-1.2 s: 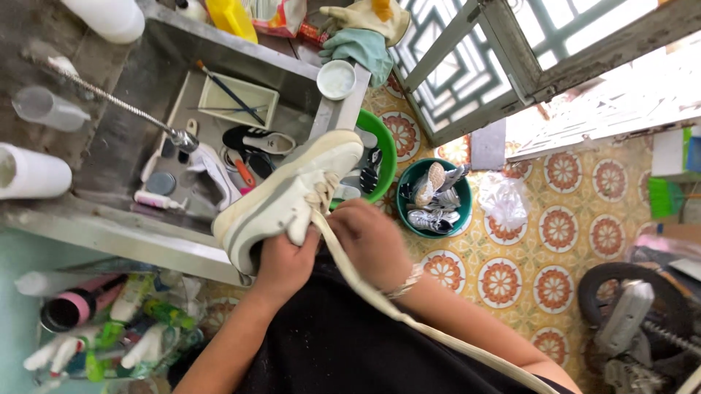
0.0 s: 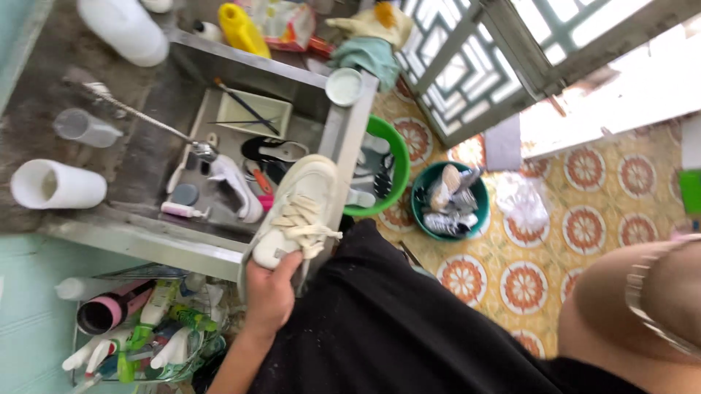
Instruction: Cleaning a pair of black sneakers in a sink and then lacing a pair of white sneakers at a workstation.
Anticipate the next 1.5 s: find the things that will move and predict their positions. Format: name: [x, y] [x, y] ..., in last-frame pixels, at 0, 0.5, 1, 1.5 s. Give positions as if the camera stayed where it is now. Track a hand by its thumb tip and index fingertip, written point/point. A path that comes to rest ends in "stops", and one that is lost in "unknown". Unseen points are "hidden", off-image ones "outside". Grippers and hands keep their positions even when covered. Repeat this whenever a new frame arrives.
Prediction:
white sneaker: [291, 221] [283, 207] [292, 202] [297, 202]
cream shoelace: [303, 224] [307, 213] [309, 209] [319, 208]
left hand: [299, 255]/[297, 235] [315, 245]/[314, 232] [309, 237]/[313, 225] [310, 231]/[313, 222]
right hand: [494, 155]/[510, 147] [315, 239]/[318, 229] [319, 234]/[320, 232] [333, 224]/[330, 224]

